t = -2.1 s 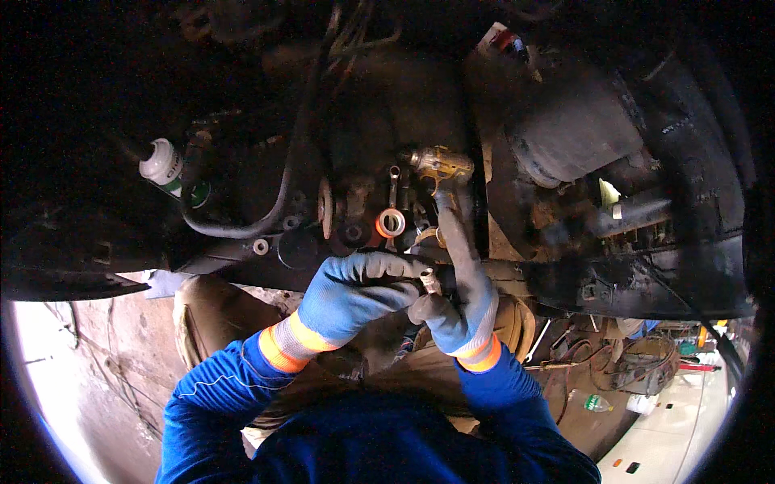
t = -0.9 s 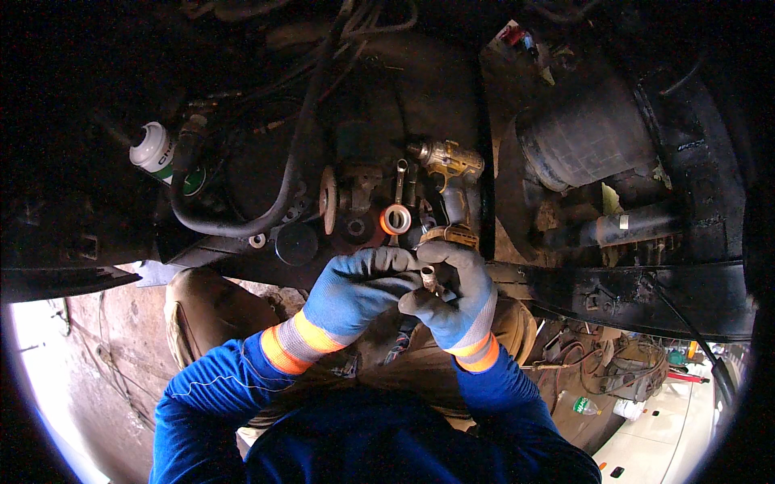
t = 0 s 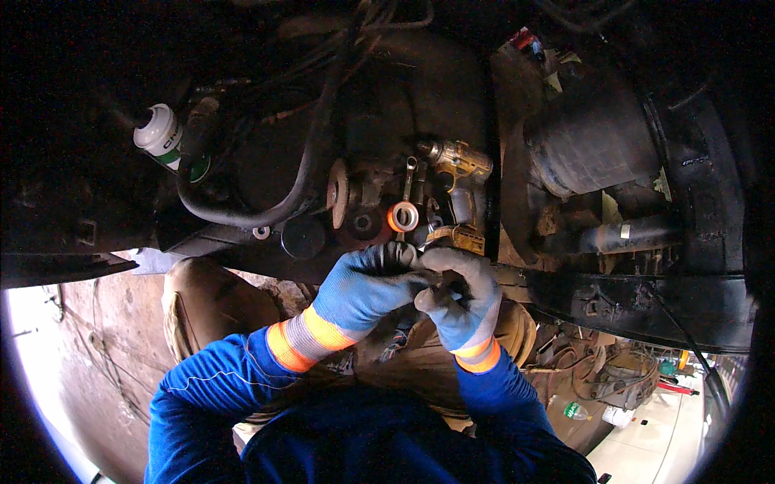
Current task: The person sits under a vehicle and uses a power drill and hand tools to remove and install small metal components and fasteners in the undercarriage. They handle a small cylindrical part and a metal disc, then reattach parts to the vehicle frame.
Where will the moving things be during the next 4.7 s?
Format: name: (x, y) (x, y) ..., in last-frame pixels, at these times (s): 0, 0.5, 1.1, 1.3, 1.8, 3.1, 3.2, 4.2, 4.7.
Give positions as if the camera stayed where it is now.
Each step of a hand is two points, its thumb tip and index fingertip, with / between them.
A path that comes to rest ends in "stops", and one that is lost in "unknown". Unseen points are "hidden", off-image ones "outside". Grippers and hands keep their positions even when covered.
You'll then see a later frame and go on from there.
left hand: (422, 283)/(427, 266) (411, 271)/(420, 254) (409, 266)/(418, 250) (411, 266)/(420, 251) (410, 264)/(419, 250) (409, 265)/(417, 247) (410, 267)/(418, 250) (440, 262)/(445, 252) (464, 274)/(446, 261)
right hand: (411, 312)/(438, 252) (409, 293)/(443, 244) (424, 282)/(445, 239) (434, 279)/(447, 235) (440, 278)/(445, 230) (449, 271)/(449, 216) (447, 271)/(449, 217) (470, 268)/(468, 239) (441, 250)/(452, 221)

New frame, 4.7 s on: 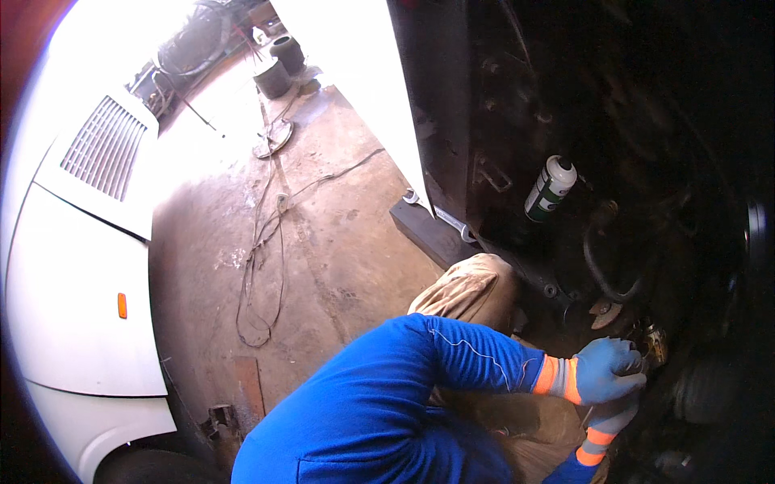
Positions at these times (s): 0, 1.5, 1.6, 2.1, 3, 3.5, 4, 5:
left hand: (635, 381)/(628, 372) (607, 378)/(617, 369) (609, 378)/(619, 369) (609, 376)/(619, 368) (608, 379)/(620, 368) (607, 378)/(618, 367) (608, 383)/(620, 371) (609, 386)/(624, 373)
right hand: (602, 379)/(620, 365) (610, 387)/(627, 376) (608, 388)/(626, 375) (610, 388)/(626, 376) (612, 388)/(626, 380) stops

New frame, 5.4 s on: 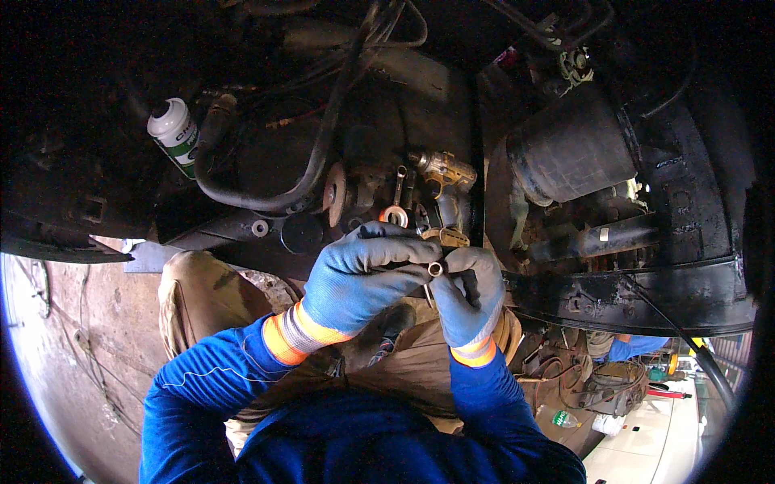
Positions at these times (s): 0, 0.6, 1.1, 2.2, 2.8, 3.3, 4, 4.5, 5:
small metal threaded fitting: (435, 270) (435, 269) (434, 275) (430, 267) (426, 266) (411, 260) hidden hidden hidden
left hand: (421, 284)/(430, 258) (420, 283)/(427, 257) (421, 286)/(428, 262) (421, 292)/(417, 270) (421, 292)/(414, 261) (403, 277)/(404, 257) (340, 221)/(356, 215) (356, 232)/(369, 216) (225, 207)/(219, 204)
right hand: (434, 278)/(450, 263) (434, 278)/(451, 266) (431, 277)/(450, 266) (430, 282)/(432, 262) (432, 278)/(429, 263) (417, 278)/(432, 242) (402, 262)/(416, 239) (444, 266)/(453, 245) (512, 383)/(523, 362)

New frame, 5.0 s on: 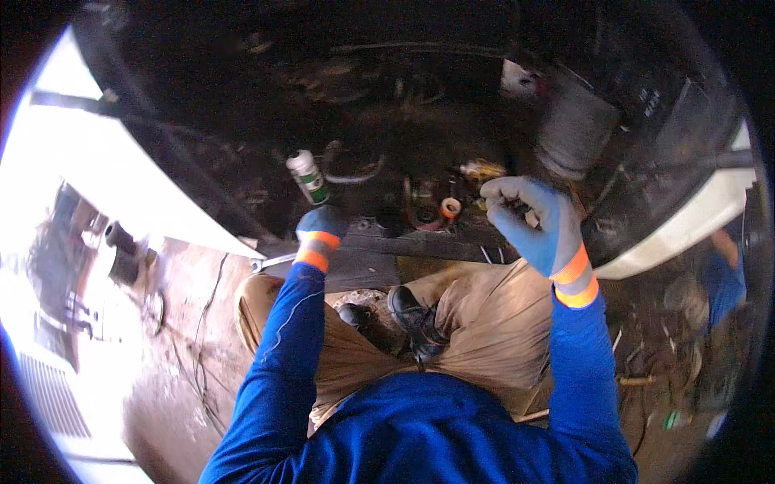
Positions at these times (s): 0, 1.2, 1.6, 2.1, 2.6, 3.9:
left hand: (341, 220)/(337, 222) (334, 265)/(322, 263) (347, 322)/(334, 320) (354, 341)/(340, 336) (299, 325)/(296, 321) (240, 349)/(236, 350)
right hand: (491, 211)/(490, 194) (292, 402)/(270, 380) (269, 435)/(252, 417) (269, 468)/(257, 452) (217, 341)/(214, 326) (173, 114)/(184, 101)

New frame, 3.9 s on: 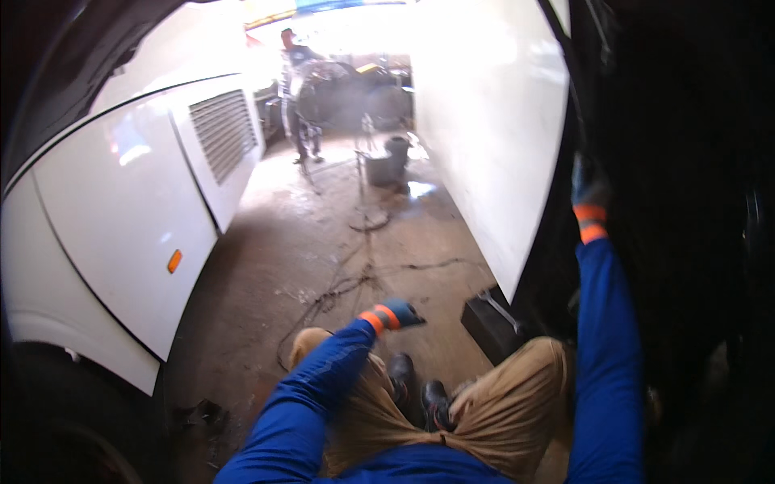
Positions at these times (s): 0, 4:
left hand: (420, 320)/(411, 315) (369, 242)/(372, 243)
right hand: (575, 158)/(582, 157) (671, 159)/(676, 173)

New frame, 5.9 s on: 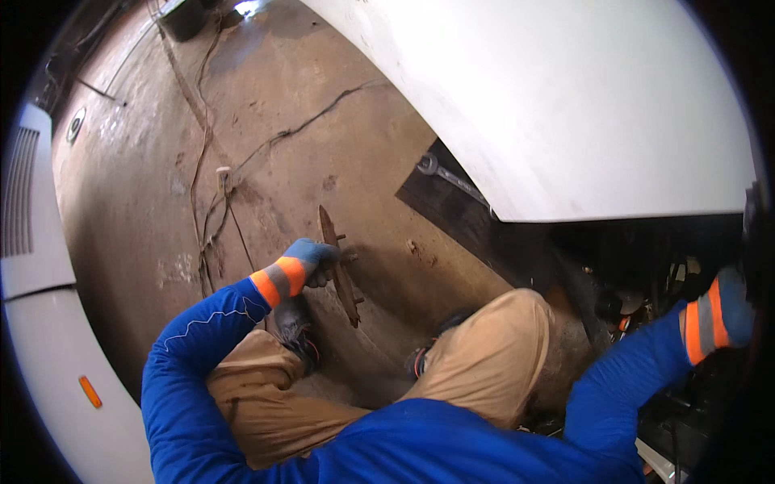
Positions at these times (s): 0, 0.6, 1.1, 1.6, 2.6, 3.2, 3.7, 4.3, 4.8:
rusty metal disc with studs: (339, 266) (328, 275) (328, 272) (327, 264) (339, 265) (338, 264) (343, 268) (329, 265) (312, 266)
long chrome socket: hidden hidden hidden hidden hidden (374, 251) (366, 249) (370, 295) (323, 249)
left hand: (337, 251)/(337, 261) (293, 262)/(298, 250) (297, 240)/(321, 234) (293, 235)/(316, 232) (310, 230)/(326, 234) (306, 232)/(321, 238) (312, 233)/(320, 251) (306, 234)/(321, 228) (292, 232)/(308, 228)

